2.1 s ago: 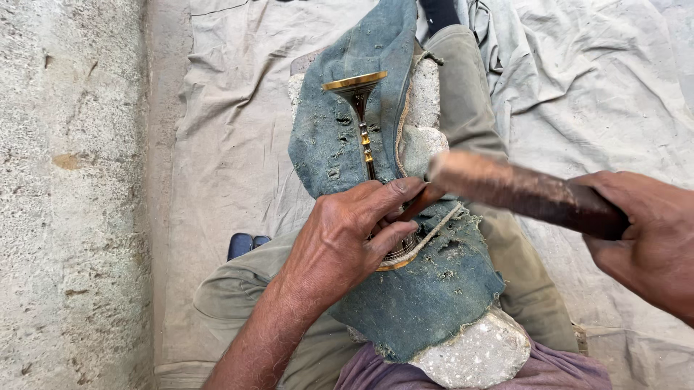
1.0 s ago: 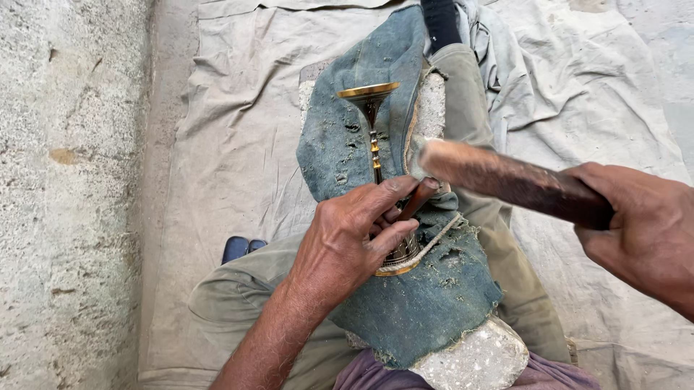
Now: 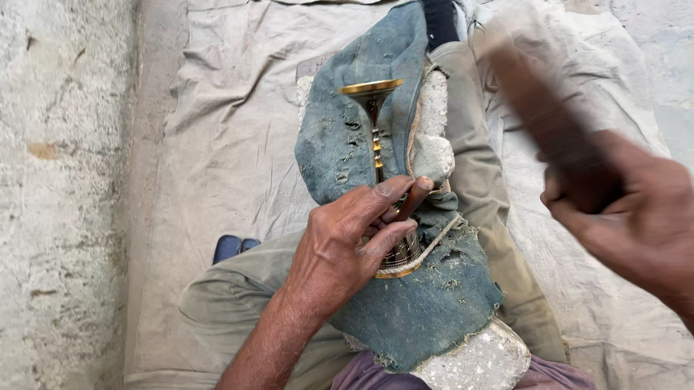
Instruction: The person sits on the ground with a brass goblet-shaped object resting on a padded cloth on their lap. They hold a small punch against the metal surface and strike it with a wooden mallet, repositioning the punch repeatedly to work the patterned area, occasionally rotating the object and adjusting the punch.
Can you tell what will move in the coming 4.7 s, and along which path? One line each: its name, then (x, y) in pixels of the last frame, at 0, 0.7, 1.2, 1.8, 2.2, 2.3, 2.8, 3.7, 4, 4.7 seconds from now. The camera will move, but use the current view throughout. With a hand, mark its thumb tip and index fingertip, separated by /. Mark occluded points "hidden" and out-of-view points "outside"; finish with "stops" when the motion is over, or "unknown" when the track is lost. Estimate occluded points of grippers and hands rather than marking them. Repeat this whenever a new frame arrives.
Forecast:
dark wooden mallet stick: (545, 117) (579, 118) (599, 142) (578, 158) (470, 168) (453, 179) (408, 193) (392, 170) (436, 195) (436, 184)
small brown punch: (412, 202) (408, 204) (406, 202) (355, 235) (352, 234) (348, 236) (353, 236) (362, 228) (368, 232) (375, 223)
left hand: (412, 231)/(410, 178) (412, 233)/(406, 181) (408, 230)/(399, 184) (379, 244)/(347, 219) (381, 237)/(344, 218) (378, 237)/(337, 219) (375, 237)/(340, 214) (386, 235)/(357, 212) (389, 236)/(362, 211) (393, 236)/(374, 209)
right hand: (551, 199)/(552, 167) (588, 204)/(576, 166) (593, 206)/(592, 176) (543, 249)/(560, 225) (578, 209)/(561, 163) (593, 197)/(555, 143) (563, 192)/(518, 133) (567, 203)/(526, 151) (568, 203)/(527, 154) (568, 209)/(541, 156)

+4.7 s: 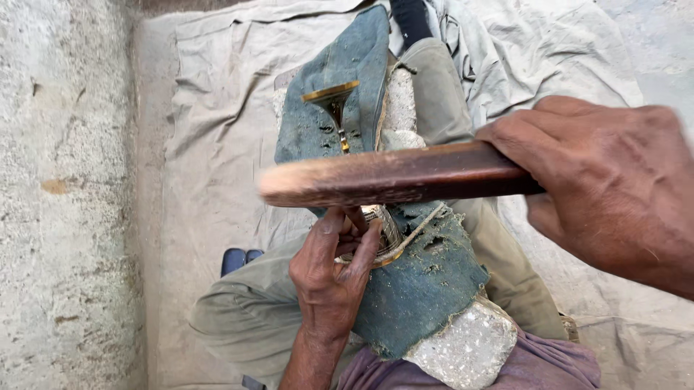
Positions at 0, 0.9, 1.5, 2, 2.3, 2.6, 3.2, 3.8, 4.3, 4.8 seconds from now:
dark wooden mallet stick: (412, 174) (416, 168) (422, 178) (420, 157) (418, 103) (372, 132) (386, 152) (338, 126) (303, 104) (310, 106)
small brown punch: (356, 218) (365, 215) (371, 218) (349, 214) (322, 216) (324, 218) (340, 215) (336, 209) (335, 210) (336, 205)
left hand: (375, 228)/(353, 204) (381, 226)/(362, 197) (384, 230)/(367, 195) (364, 226)/(347, 200) (346, 224)/(323, 203) (355, 223)/(335, 216) (368, 220)/(342, 205) (367, 216)/(342, 203) (366, 216)/(340, 202) (365, 214)/(338, 199)
right hand: (539, 184)/(506, 136) (531, 180)/(505, 140) (527, 187)/(500, 144) (531, 185)/(510, 146) (512, 164)/(497, 119) (533, 136)/(475, 80) (527, 115)/(468, 90) (498, 115)/(446, 84) (488, 105)/(448, 79) (498, 107)/(460, 87)

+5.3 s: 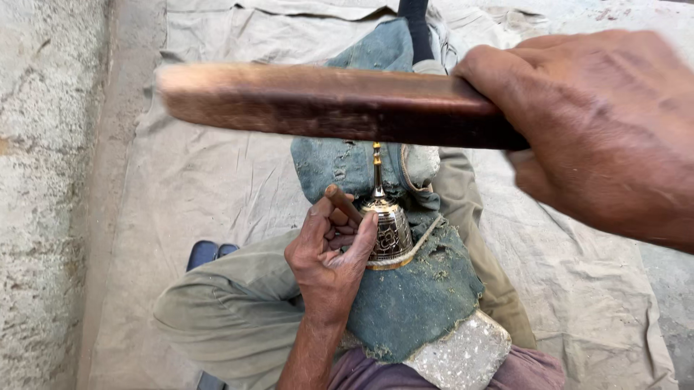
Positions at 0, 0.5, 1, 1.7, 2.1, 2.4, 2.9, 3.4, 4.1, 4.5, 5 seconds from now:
dark wooden mallet stick: (356, 106) (400, 155) (401, 153) (546, 82) (561, 128) (496, 199) (498, 188) (561, 152) (599, 118) (430, 180) (440, 158)
small brown punch: (345, 205) (348, 208) (348, 212) (369, 205) (388, 200) (397, 213) (406, 207) (397, 220) (345, 212) (350, 223) (355, 215)
left hand: (371, 218)/(350, 201) (371, 219)/(348, 196) (372, 220)/(349, 197) (388, 225)/(371, 185) (396, 232)/(388, 180) (399, 236)/(402, 193) (403, 234)/(404, 187) (399, 240)/(400, 200) (371, 222)/(350, 198) (374, 228)/(352, 205) (377, 227)/(350, 204)
right hand: (529, 134)/(495, 105) (523, 135)/(495, 125) (530, 144)/(498, 118) (534, 175)/(556, 94) (530, 198)/(529, 178) (542, 217)/(531, 188) (547, 221)/(540, 200) (551, 205)/(551, 177) (538, 194)/(541, 161) (531, 163)/(499, 129) (528, 154)/(499, 117)

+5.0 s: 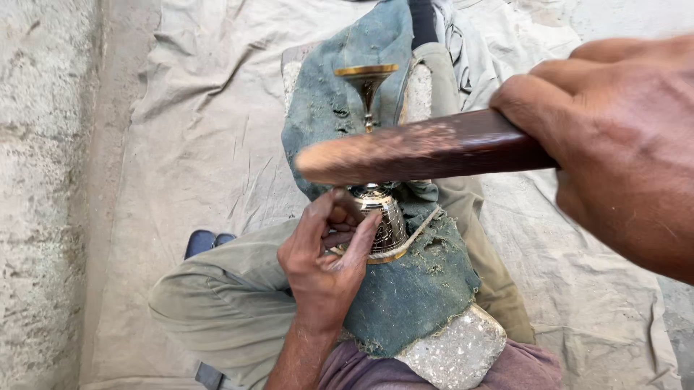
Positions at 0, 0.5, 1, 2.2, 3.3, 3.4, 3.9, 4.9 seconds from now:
dark wooden mallet stick: (439, 147) (429, 185) (373, 181) (500, 181) (471, 242) stops
small brown punch: (349, 206) (341, 231) (344, 232) (394, 197) (324, 216) (320, 219) (316, 242) (324, 243)
engraved brass goblet: (372, 186) (372, 186) (372, 186) (372, 186) (355, 171) (355, 171) (345, 176) (347, 170)
left hand: (372, 218)/(344, 195) (369, 224)/(343, 211) (373, 220)/(350, 210) (387, 221)/(385, 179) (343, 235)/(346, 200) (347, 237)/(342, 197) (359, 265)/(350, 205) (378, 258)/(325, 200)
right hand: (533, 143)/(502, 103) (566, 182)/(518, 125) (530, 157)/(498, 115) (528, 231)/(533, 203) (453, 264)/(460, 241) stops

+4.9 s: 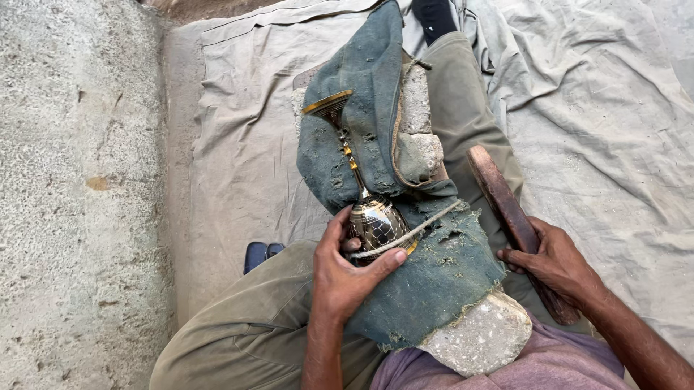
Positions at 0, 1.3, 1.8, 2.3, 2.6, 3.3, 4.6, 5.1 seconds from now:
dark wooden mallet stick: (520, 233) (545, 229) (513, 222) (525, 213) (520, 204) (511, 196) (528, 223) (537, 233)
small brown punch: (351, 245) (284, 229) (345, 219) (367, 219) (361, 211) (333, 190) (376, 171) (542, 108)
left hand: (402, 254)/(349, 205) (296, 240)/(297, 222) (364, 228)/(360, 215) (380, 236)/(367, 211) (375, 222)/(360, 201) (360, 199)/(343, 170) (387, 204)/(376, 164) (412, 186)/(360, 77)
right hand: (498, 253)/(509, 234) (523, 254)/(527, 237) (513, 252)/(520, 217) (517, 246)/(521, 212) (516, 241)/(516, 209) (508, 233)/(513, 196) (511, 243)/(519, 216) (512, 241)/(521, 217)

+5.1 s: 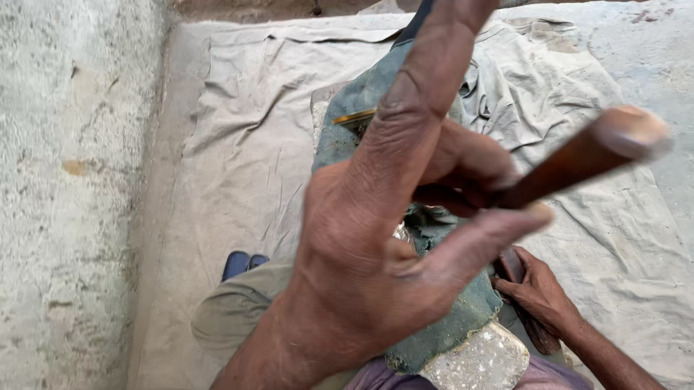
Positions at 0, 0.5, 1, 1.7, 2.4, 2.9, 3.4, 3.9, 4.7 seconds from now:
dark wooden mallet stick: (514, 276) (571, 229) (574, 182) (535, 209) (527, 184) (603, 130) (516, 169) (567, 120) (596, 112)
small brown punch: (575, 159) (410, 214) (417, 210) (426, 217) (421, 211) (416, 207) (412, 206) (410, 206) (405, 206)
left hand: (443, 214)/(412, 110) (411, 244)/(414, 198) (418, 245)/(421, 195) (418, 248)/(421, 201) (418, 243)/(416, 194) (416, 239)/(413, 191) (416, 234)/(409, 188) stops
right hand: (491, 282)/(499, 260) (547, 283)/(548, 227) (540, 261)/(547, 236) (567, 239)/(550, 209) (565, 233)/(556, 211) (554, 210)/(552, 185) (565, 212)/(554, 181) (571, 209)/(555, 174) (551, 196)/(548, 160)

